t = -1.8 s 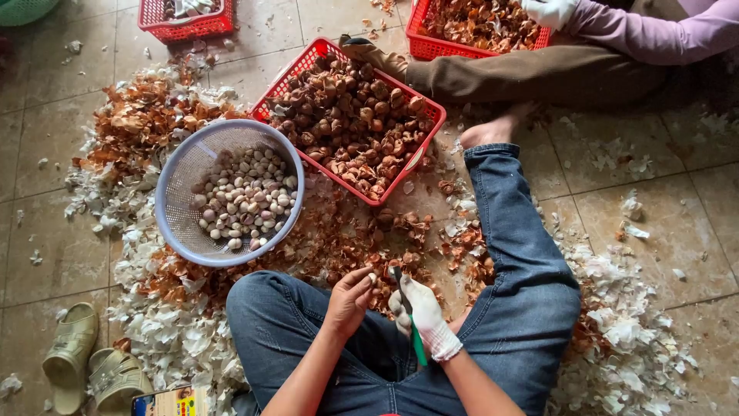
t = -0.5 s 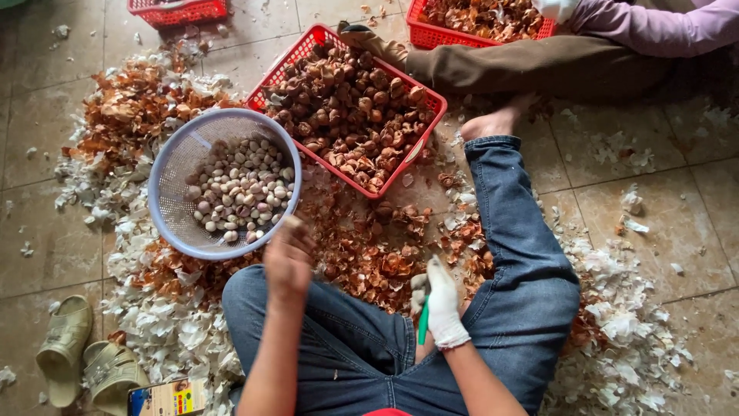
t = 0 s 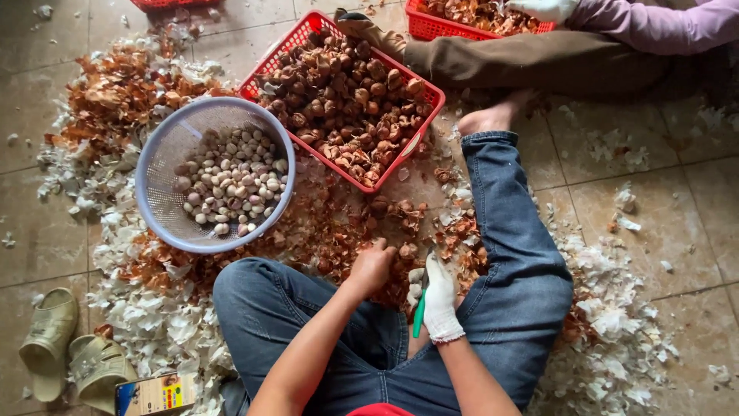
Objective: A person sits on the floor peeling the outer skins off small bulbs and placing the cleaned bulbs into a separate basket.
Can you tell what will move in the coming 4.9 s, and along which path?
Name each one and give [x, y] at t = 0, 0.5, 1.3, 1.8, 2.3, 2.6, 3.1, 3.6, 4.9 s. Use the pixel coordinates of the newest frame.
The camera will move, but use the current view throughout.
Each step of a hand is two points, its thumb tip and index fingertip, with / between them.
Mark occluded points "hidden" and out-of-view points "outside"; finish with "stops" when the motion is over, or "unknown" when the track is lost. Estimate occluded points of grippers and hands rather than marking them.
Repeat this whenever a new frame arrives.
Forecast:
green-handled knife: [424, 295] [403, 311] [400, 323] [397, 316] [397, 315] [401, 316] [398, 318] [404, 310] [402, 313]
small cream bulb with brown skin: [382, 246] [365, 257] [370, 266] [371, 270] [372, 273] [368, 270] [372, 272] [365, 268] [372, 271]
left hand: [392, 263]/[391, 256] [375, 263]/[372, 253] [370, 273]/[365, 256] [371, 276]/[366, 259] stops
right hand: [435, 258]/[429, 254] [395, 270]/[387, 253] [384, 289]/[382, 262] [380, 289]/[377, 266] [395, 276]/[386, 263] [395, 275]/[388, 257] [388, 280]/[375, 266] [402, 273]/[396, 252] [397, 271]/[390, 256]

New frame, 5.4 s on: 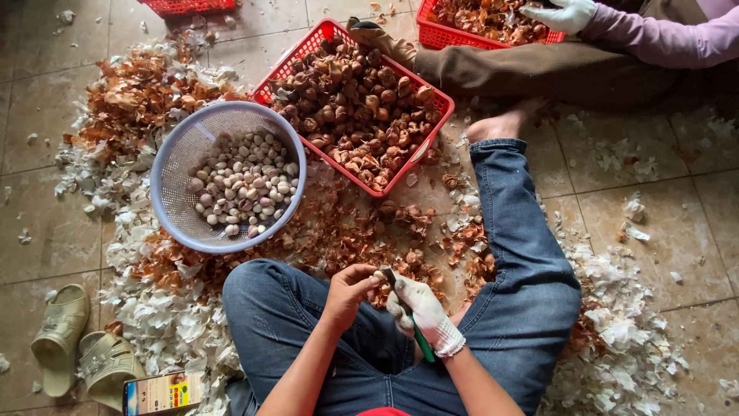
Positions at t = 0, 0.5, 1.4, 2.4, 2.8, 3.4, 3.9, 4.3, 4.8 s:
right hand: [401, 280]/[379, 276] [401, 277]/[391, 264] [415, 272]/[406, 256] [412, 271]/[398, 258] [394, 287]/[383, 265] [411, 272]/[396, 304] [395, 285]/[380, 271] [406, 278]/[394, 263] [391, 286]/[381, 267]

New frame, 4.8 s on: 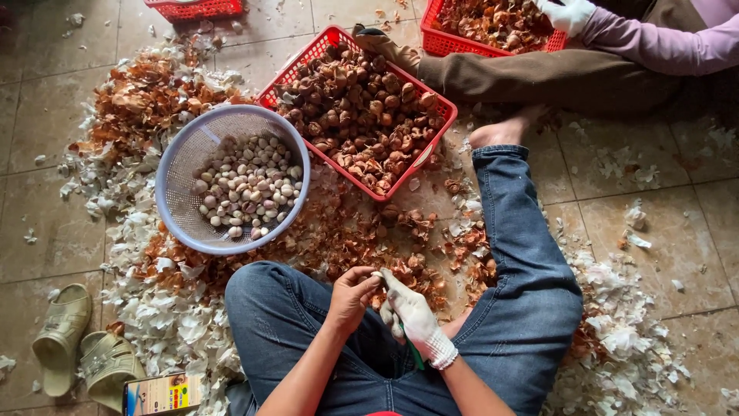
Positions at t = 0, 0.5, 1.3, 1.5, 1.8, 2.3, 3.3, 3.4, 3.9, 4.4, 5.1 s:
green-handled knife: [403, 325] [403, 325] [404, 324] [410, 318] [409, 321] [407, 322] [407, 322] [409, 318] [410, 315] [437, 300] [439, 298]
small cream bulb with brown skin: [378, 276] [378, 278] [380, 277] [380, 276] [379, 276] [381, 277] [383, 278] [386, 275] [374, 275] [259, 201] hidden
left hand: [373, 281]/[373, 270] [374, 281]/[372, 272] [375, 282]/[377, 268] [376, 281]/[377, 267] [376, 282]/[378, 266] [378, 285]/[378, 266] [374, 284]/[373, 275] [377, 283]/[377, 270] [369, 280]/[373, 262] [236, 212]/[262, 203] [399, 271]/[402, 242]
right hand: [392, 289]/[382, 271] [391, 299]/[384, 272] [394, 287]/[382, 268] [405, 281]/[398, 262] [398, 286]/[391, 264] [395, 288]/[384, 266] [399, 282]/[385, 269] [400, 282]/[384, 270] [407, 278]/[393, 267] [454, 265]/[441, 269] [450, 263]/[446, 253]

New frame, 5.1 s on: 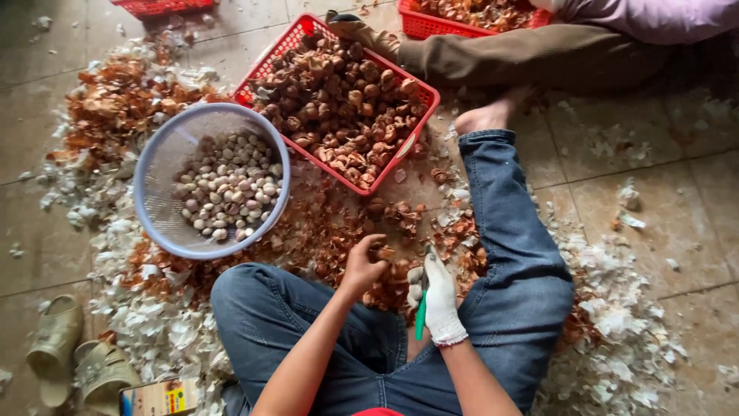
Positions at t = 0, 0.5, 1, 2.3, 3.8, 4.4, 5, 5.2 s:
green-handled knife: [424, 292] [399, 311] [390, 323] [396, 315] [400, 311] [391, 326] stops
small pinkish bulb with brown skin: [380, 252] [364, 271] stops
left hand: [384, 266]/[385, 236] [362, 262]/[362, 258] [364, 282]/[362, 265] [357, 276]/[362, 268] [360, 279]/[355, 267] stops
right hand: [433, 256]/[430, 246] [395, 273]/[389, 258] [380, 291]/[373, 263] [395, 275]/[378, 289] [397, 269]/[389, 256] [372, 296]/[369, 265] [377, 289]/[375, 259] [379, 291]/[374, 263]

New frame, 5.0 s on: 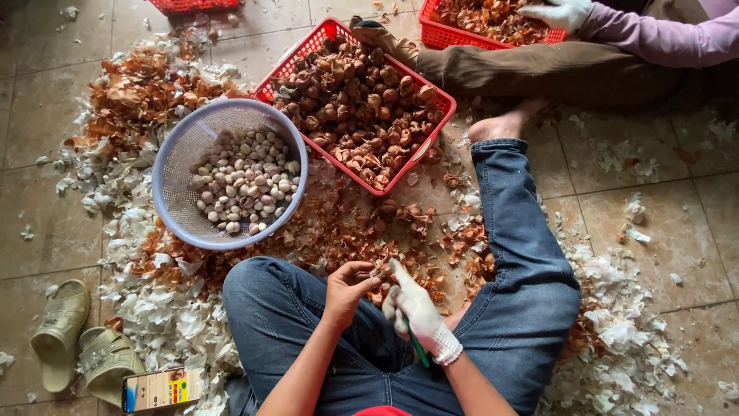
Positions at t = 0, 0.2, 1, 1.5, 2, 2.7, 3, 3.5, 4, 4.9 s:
green-handled knife: [408, 322] [407, 321] [408, 315] [408, 318] [413, 312] [407, 319] [407, 318] [422, 303] [421, 304] [406, 319]
small pinkish bulb with brown skin: [379, 273] [378, 273] [377, 275] [378, 278] [376, 273] [378, 275] [375, 274] [310, 236] hidden hidden
small brown-skinned bulb: hidden hidden hidden hidden hidden hidden hidden hidden [382, 214] [380, 267]
left hand: [376, 281]/[371, 267] [375, 281]/[372, 267] [373, 282]/[374, 267] [376, 282]/[378, 269] [371, 279]/[370, 262] [372, 279]/[371, 267] [365, 275]/[371, 262] [316, 243]/[303, 228] [373, 239]/[387, 227] [374, 264]/[379, 263]
right hand: [394, 287]/[392, 259] [395, 290]/[390, 262] [403, 276]/[393, 258] [397, 283]/[387, 266] [406, 279]/[400, 257] [394, 282]/[378, 268] [398, 279]/[381, 268] [427, 269]/[433, 255] [426, 264]/[423, 261] [394, 288]/[388, 260]

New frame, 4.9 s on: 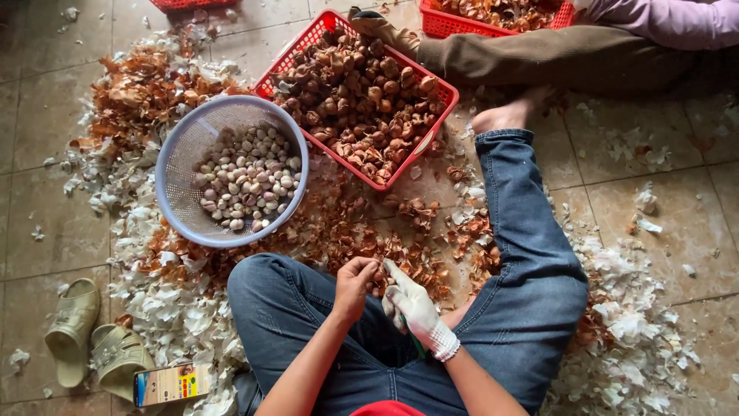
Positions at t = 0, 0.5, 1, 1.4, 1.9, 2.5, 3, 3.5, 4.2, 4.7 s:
left hand: [373, 265]/[377, 264] [365, 265]/[379, 262] [371, 272]/[377, 264] [374, 277]/[376, 262] [376, 280]/[375, 267] [367, 271]/[373, 269] [385, 287]/[386, 266] [363, 267]/[365, 259] [372, 273]/[378, 262] [381, 281]/[380, 270]
right hand: [392, 290]/[386, 261] [385, 299]/[383, 264] [404, 274]/[387, 275] [386, 294]/[388, 265] [386, 294]/[382, 268] [406, 276]/[393, 293] [393, 284]/[387, 267] [398, 282]/[395, 258] [391, 287]/[389, 261] [393, 287]/[385, 266]

